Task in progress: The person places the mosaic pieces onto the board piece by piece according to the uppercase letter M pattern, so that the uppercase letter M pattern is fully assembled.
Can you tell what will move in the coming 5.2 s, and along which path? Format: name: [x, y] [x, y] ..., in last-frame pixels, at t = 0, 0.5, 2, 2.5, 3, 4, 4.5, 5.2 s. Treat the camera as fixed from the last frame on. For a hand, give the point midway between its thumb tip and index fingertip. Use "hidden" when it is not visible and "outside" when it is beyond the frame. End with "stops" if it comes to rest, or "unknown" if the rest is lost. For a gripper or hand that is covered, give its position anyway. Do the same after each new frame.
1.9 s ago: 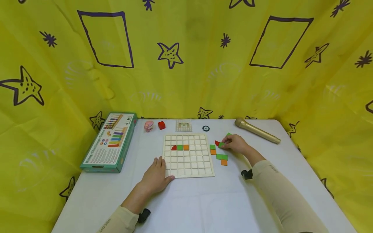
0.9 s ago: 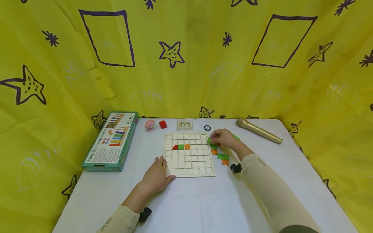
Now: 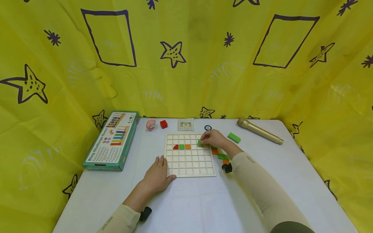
green square mosaic tile: [200, 143] [196, 144] [193, 147] stops
right hand: [203, 142] [199, 144] [196, 147] [196, 146] [202, 139] [216, 139] [220, 140] [221, 143]

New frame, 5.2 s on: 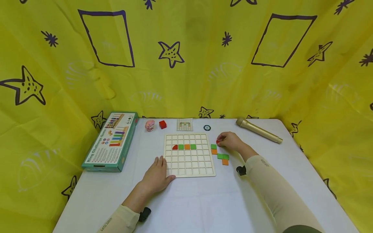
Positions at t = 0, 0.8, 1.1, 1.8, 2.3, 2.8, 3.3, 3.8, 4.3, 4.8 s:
red quarter-circle mosaic tile: [219, 142] [218, 140] [219, 139] [214, 136] [207, 138] [201, 141] [199, 145] stops
right hand: [220, 143] [221, 143] [221, 140] [216, 136] [210, 138] [205, 142] [202, 145] stops

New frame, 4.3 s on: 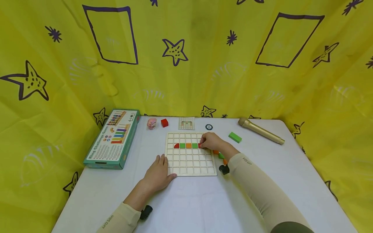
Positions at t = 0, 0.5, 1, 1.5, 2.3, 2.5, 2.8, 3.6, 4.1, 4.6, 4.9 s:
green square mosaic tile: [215, 146] [215, 146] [215, 146] [215, 146] [215, 146] [215, 146] [215, 146] [215, 146] [212, 144] [201, 144] [195, 144]
right hand: [203, 146] [203, 146] [207, 142] [216, 141] [218, 145] [218, 145] [218, 146] [219, 145] [214, 142] [203, 142] [197, 144]

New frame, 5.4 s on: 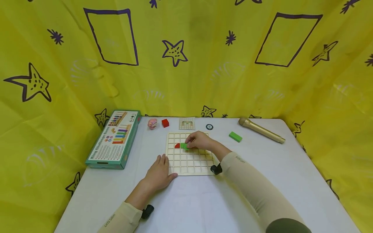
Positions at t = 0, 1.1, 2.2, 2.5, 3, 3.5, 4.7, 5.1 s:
green square mosaic tile: [185, 146] [178, 150] stops
right hand: [189, 146] [180, 150] [179, 151] [178, 151] [179, 151] [189, 144] [221, 145] [229, 150]

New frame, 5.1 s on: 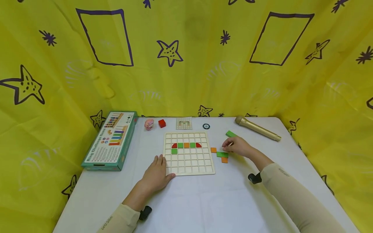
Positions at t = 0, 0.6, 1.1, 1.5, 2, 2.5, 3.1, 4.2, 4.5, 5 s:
green square mosaic tile: [226, 155] [225, 154] [225, 154] [225, 154] [225, 154] [222, 149] [212, 145] [198, 145] [194, 145] [190, 147]
right hand: [225, 149] [228, 154] [228, 155] [228, 155] [229, 155] [226, 149] [215, 145] [202, 144] [198, 145] [193, 147]

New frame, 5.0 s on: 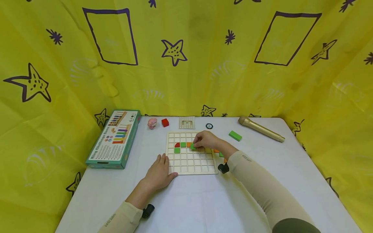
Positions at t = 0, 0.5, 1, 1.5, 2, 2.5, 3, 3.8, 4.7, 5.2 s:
right hand: [196, 146] [194, 148] [193, 150] [193, 150] [193, 150] [203, 142] [217, 143] [225, 151] [225, 154] [226, 150]

